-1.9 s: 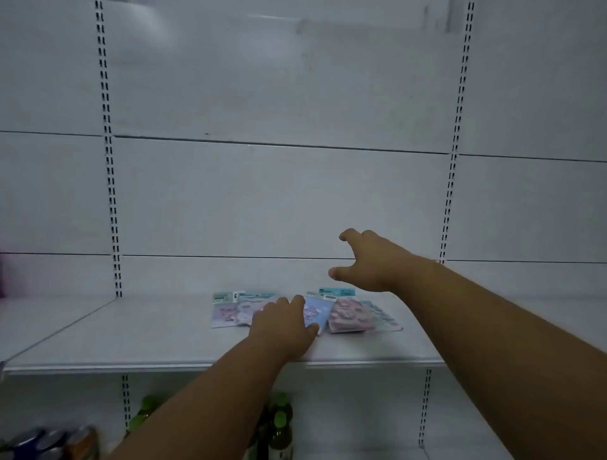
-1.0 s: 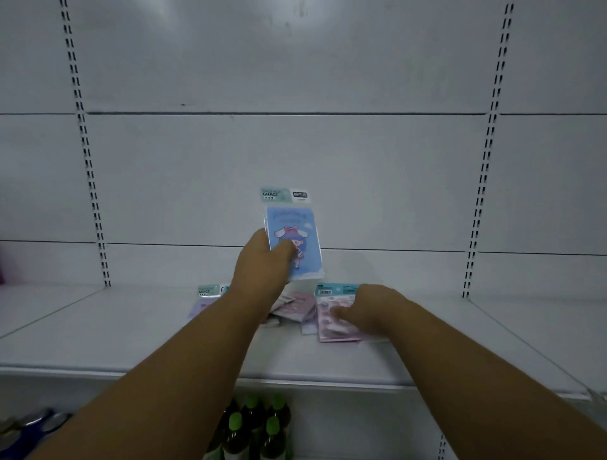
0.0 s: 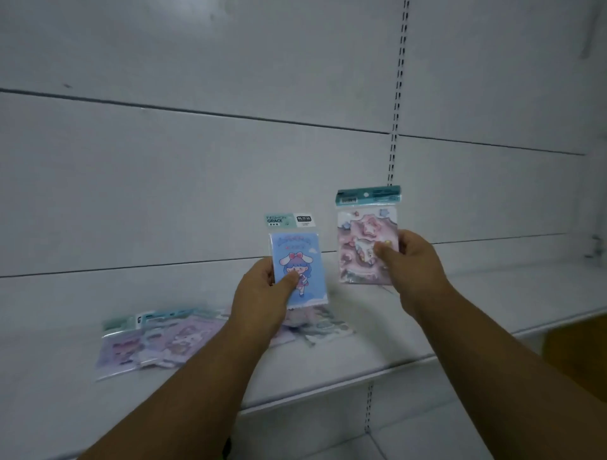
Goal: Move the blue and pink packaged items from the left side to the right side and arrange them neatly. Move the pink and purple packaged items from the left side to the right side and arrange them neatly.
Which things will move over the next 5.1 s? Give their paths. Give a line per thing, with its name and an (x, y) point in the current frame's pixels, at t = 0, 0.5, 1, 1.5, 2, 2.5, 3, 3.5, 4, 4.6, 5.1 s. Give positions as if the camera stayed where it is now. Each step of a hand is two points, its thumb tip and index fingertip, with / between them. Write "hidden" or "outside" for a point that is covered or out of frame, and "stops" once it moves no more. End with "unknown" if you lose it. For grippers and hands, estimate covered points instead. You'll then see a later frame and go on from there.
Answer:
blue cartoon girl card pack: (298, 264) (457, 273) (472, 286) (464, 296) stops
pink unicorn pack with teal header: (368, 237) (565, 236) (558, 234) (529, 243) (549, 258) (519, 282) (516, 290) stops
purple bunny card pack: (180, 340) (180, 340) (180, 340) (180, 340) (180, 340) (180, 340) (180, 340) (180, 340) (180, 340) (208, 311) (256, 261)
left hand: (294, 268)/(294, 266) (452, 268)/(455, 275) (470, 287)/(466, 289) (469, 301)/(455, 295) (504, 242)/(502, 245) (474, 269)/(472, 266) (466, 266)/(462, 265) (374, 329)/(369, 332) (251, 324)/(241, 322) (208, 327)/(177, 316) (241, 261)/(245, 260)
right hand: (375, 244)/(373, 241) (566, 239)/(561, 239) (555, 239)/(552, 236) (521, 247)/(518, 244) (541, 259)/(536, 259) (515, 279)/(524, 275) (505, 249)/(499, 237) (415, 264)/(404, 245) (289, 279)/(288, 263) (257, 295)/(262, 278) (285, 308)/(299, 303)

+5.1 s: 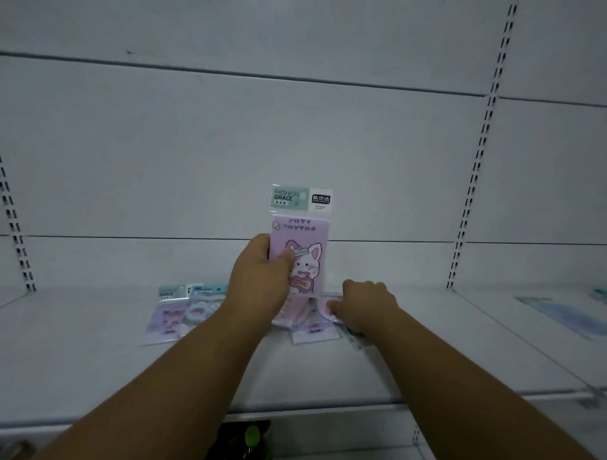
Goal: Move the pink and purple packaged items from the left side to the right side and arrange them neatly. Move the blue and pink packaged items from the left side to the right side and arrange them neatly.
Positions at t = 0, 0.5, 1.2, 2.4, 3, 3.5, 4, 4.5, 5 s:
purple bunny card pack: (300, 247) (333, 256) outside hidden (550, 314) stops
pink heart-shaped pack: (329, 308) (383, 282) outside outside outside outside stops
blue princess pack with teal header: (201, 308) (201, 308) (201, 308) (201, 308) (201, 308) (201, 308) (201, 308) (201, 308) (223, 304)
left hand: (285, 245)/(290, 244) (322, 258)/(327, 251) outside outside outside outside (510, 354)/(486, 346) (293, 346)/(273, 344) (233, 313)/(192, 302)
right hand: (332, 300)/(349, 296) (384, 277)/(388, 266) outside outside outside outside (531, 269)/(508, 245) (299, 259)/(293, 238) (245, 258)/(253, 242)

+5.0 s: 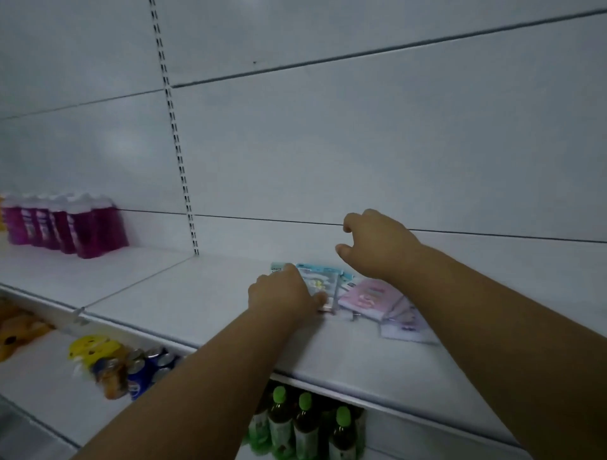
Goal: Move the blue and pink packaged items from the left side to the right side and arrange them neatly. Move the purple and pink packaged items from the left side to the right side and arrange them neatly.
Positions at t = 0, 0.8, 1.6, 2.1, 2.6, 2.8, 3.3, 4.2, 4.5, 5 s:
blue princess pack with teal header: (318, 285) (280, 224) outside outside outside outside outside hidden hidden hidden
pink cartoon girl card pack: (370, 297) (351, 292) outside outside outside outside outside stops
left hand: (325, 294)/(291, 278) (273, 236)/(263, 229) outside outside outside outside outside outside outside (367, 345)/(344, 326)
right hand: (336, 242)/(347, 227) (347, 296)/(362, 295) outside outside outside outside outside outside outside (401, 275)/(405, 250)

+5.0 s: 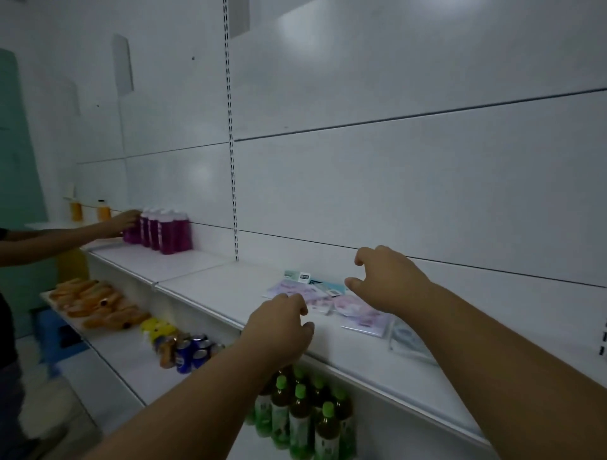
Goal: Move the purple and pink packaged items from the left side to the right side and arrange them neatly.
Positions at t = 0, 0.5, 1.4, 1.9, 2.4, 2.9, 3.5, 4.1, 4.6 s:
purple cartoon card pack: (299, 292) (314, 291) (308, 256) (481, 318) outside outside outside stops
pink heart-shaped pack: (353, 306) (353, 306) (353, 270) (569, 294) outside outside outside hidden hidden
left hand: (315, 320)/(307, 308) (308, 298)/(298, 283) (299, 259)/(297, 259) (468, 319)/(456, 303) outside outside outside unknown
right hand: (344, 276)/(356, 261) (331, 276)/(344, 265) (360, 270)/(364, 262) (585, 300)/(606, 281) outside outside outside unknown

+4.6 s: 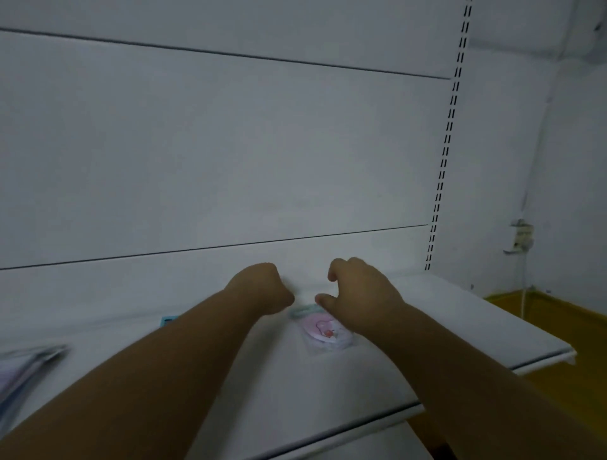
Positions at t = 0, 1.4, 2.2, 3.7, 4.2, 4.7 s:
purple cartoon card pack: outside outside outside outside (6, 346) outside
pink unicorn pack with teal header: outside outside outside outside (103, 258) (106, 276)
right hand: (314, 293)/(330, 279) outside outside outside (71, 279)/(77, 268) (85, 294)/(91, 284)

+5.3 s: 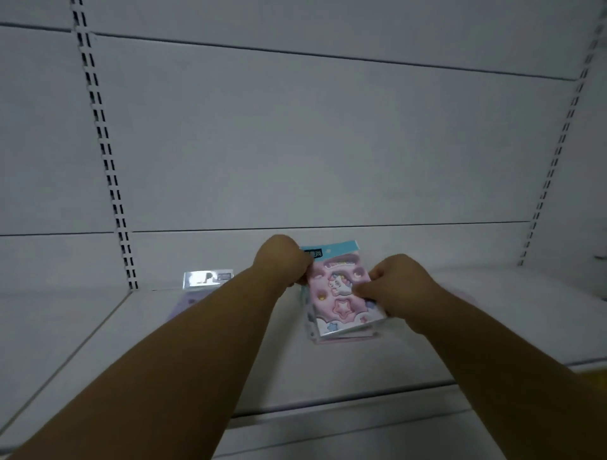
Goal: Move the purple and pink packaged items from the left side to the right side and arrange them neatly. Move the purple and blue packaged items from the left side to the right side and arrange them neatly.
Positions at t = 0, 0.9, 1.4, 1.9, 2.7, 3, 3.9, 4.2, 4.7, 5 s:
pink unicorn pack with teal header: (341, 290) (338, 307) stops
purple cartoon card pack: outside outside outside outside outside outside (160, 282) (183, 301) (190, 314) hidden
blue princess pack with teal header: outside outside outside outside outside outside (221, 229) (217, 217) (270, 237) (343, 268)
left hand: (309, 259)/(300, 262) (43, 307)/(39, 298) outside outside outside outside (155, 283)/(148, 282) (171, 305)/(170, 305) (217, 204)/(225, 216) (302, 230)/(295, 245)
right hand: (349, 287)/(363, 293) (11, 241)/(44, 203) outside outside outside outside (225, 250)/(232, 246) (223, 233)/(229, 228) (282, 248)/(283, 243) (351, 270)/(361, 274)

